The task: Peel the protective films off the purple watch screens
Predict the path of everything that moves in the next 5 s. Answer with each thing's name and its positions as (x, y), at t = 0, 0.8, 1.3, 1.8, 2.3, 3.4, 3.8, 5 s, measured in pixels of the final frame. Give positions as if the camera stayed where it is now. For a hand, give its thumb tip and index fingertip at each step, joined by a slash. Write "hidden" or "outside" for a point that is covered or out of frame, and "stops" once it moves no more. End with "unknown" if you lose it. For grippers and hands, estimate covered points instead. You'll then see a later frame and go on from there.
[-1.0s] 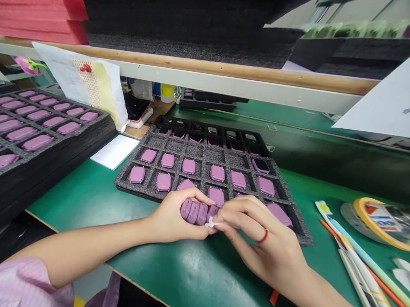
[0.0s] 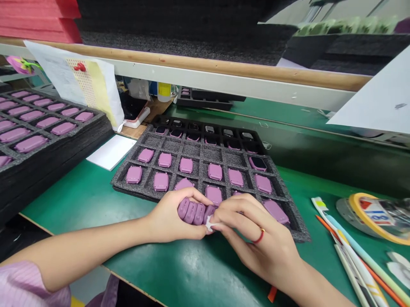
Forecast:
purple watch: (209, 214) (209, 214) (208, 215) (209, 213) (208, 219) (206, 228) (209, 234) (209, 239)
purple watch: (199, 214) (198, 214) (198, 213) (199, 213) (199, 217) (194, 225) (195, 231) (196, 235)
purple watch: (190, 211) (190, 212) (190, 211) (190, 211) (190, 216) (183, 223) (185, 229) (182, 235)
purple watch: (183, 208) (182, 208) (181, 208) (182, 208) (182, 212) (175, 220) (175, 226) (171, 233)
small folded white wipe: (212, 224) (212, 227) (217, 218) (214, 225) (217, 225) (323, 248) stops
white cleaning cloth: (400, 269) (400, 269) (400, 269) (400, 269) (400, 269) outside (356, 260) (269, 244)
left hand: (211, 236)/(210, 209) (211, 235)/(209, 209) (214, 234)/(209, 208) (212, 234)/(209, 209) (214, 237)/(208, 210) (212, 239)/(204, 214) (210, 251)/(210, 221) (214, 270)/(213, 220)
right hand: (217, 219)/(211, 223) (220, 217)/(214, 222) (222, 214)/(215, 220) (220, 217)/(213, 221) (221, 213)/(215, 217) outside (353, 217)/(346, 225) (249, 214)/(247, 222)

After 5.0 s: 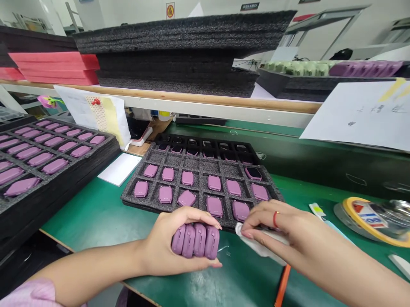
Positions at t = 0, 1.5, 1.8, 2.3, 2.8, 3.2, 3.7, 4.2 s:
purple watch: (212, 242) (214, 234) (212, 235) (213, 237) (204, 238) (200, 235) (197, 226) (196, 234)
purple watch: (200, 240) (208, 230) (207, 232) (207, 235) (200, 234) (197, 234) (189, 226) (186, 229)
purple watch: (188, 240) (197, 227) (196, 227) (197, 231) (191, 230) (186, 233) (180, 225) (178, 227)
purple watch: (178, 239) (187, 227) (186, 225) (187, 230) (182, 227) (175, 235) (172, 224) (170, 226)
white cleaning cloth: (261, 243) hidden hidden hidden hidden (231, 257) stops
clear protective film: hidden hidden hidden hidden hidden hidden (202, 225) (198, 260)
left hand: (218, 271)/(214, 225) (219, 272)/(201, 189) (220, 272)/(223, 226) (221, 277)/(220, 224) (221, 276)/(212, 219) (211, 264)/(205, 222) (193, 217)/(209, 212) (184, 218)/(213, 221)
right hand: (244, 218)/(245, 227) (182, 245)/(203, 181) (189, 238)/(201, 184) (187, 245)/(198, 188) (189, 236)/(194, 191) (233, 234)/(228, 173) (203, 237)/(208, 233) (206, 244)/(209, 205)

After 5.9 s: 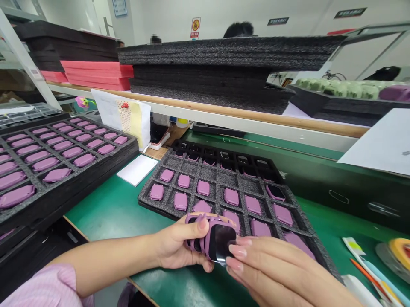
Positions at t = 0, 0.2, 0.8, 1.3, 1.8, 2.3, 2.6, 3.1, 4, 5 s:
purple watch: (222, 242) (218, 238) (223, 239) (252, 177) (246, 184) stops
purple watch: (206, 238) (202, 235) (205, 237) (211, 233) (213, 233) (215, 239) (215, 242) (211, 236) (230, 206) (225, 178)
purple watch: (197, 235) (195, 234) (197, 235) (201, 235) (200, 235) (199, 238) (199, 240) (197, 239) (202, 231) (213, 234)
purple watch: (190, 232) (189, 232) (190, 233) (192, 236) (192, 237) (191, 239) (191, 241) (189, 241) (193, 237) (195, 237)
clear protective film: hidden hidden hidden hidden (215, 234) (253, 195) (254, 212) (216, 236) hidden hidden
left hand: (206, 220)/(229, 228) (211, 224)/(226, 225) (208, 214)/(235, 236) (217, 210)/(225, 226) (211, 204)/(218, 236) (209, 206)/(230, 233) (212, 211)/(234, 238) (212, 208)/(223, 235) (213, 208)/(213, 223) (212, 203)/(221, 233)

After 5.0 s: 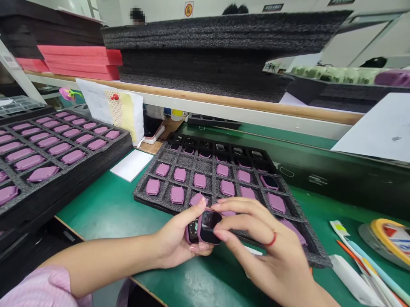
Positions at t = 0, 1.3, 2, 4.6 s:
purple watch: (210, 227) (210, 229) (218, 221) (204, 166)
purple watch: (193, 231) (194, 235) (198, 236) (221, 245)
left hand: (209, 196)/(218, 225) (210, 201)/(223, 226) (211, 196)/(220, 234) (222, 210)/(237, 250)
right hand: (222, 225)/(220, 232) (215, 258)/(208, 231) (213, 222)/(214, 198) unknown

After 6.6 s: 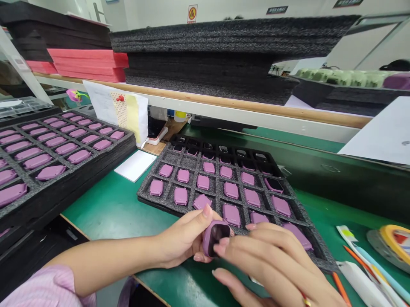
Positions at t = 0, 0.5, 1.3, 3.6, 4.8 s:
purple watch: (217, 239) (218, 242) (188, 162) stops
stack of purple watches: hidden hidden hidden (225, 154) (236, 227)
left hand: (217, 203)/(223, 234) (217, 201)/(227, 231) (236, 226)/(225, 249) (239, 242)/(225, 252) (264, 235)/(251, 218)
right hand: (221, 266)/(215, 246) (215, 251)/(221, 220) (194, 155)/(195, 150) (218, 153)/(219, 149) (221, 229)/(249, 181)

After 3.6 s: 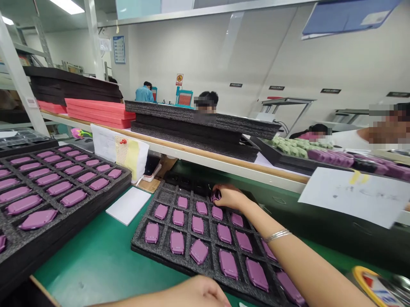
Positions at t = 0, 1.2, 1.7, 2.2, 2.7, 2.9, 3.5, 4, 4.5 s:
stack of purple watches: (217, 195) (240, 284) (240, 292) (251, 295) (249, 294) (244, 297) (239, 305) outside (243, 295)
left hand: (243, 303)/outside (267, 293)/(251, 271) outside/(250, 273) (234, 257)/(247, 280) (231, 256)/(243, 271) outside/(258, 292) outside/(257, 291) outside/(265, 295) outside/(246, 261)
right hand: (210, 194)/(211, 190) (226, 287)/(244, 233) (223, 304)/(230, 247) (227, 302)/(254, 232) (228, 300)/(250, 232) (223, 303)/(245, 238) outside/(213, 259) (260, 299)/(218, 238) outside/(246, 232)

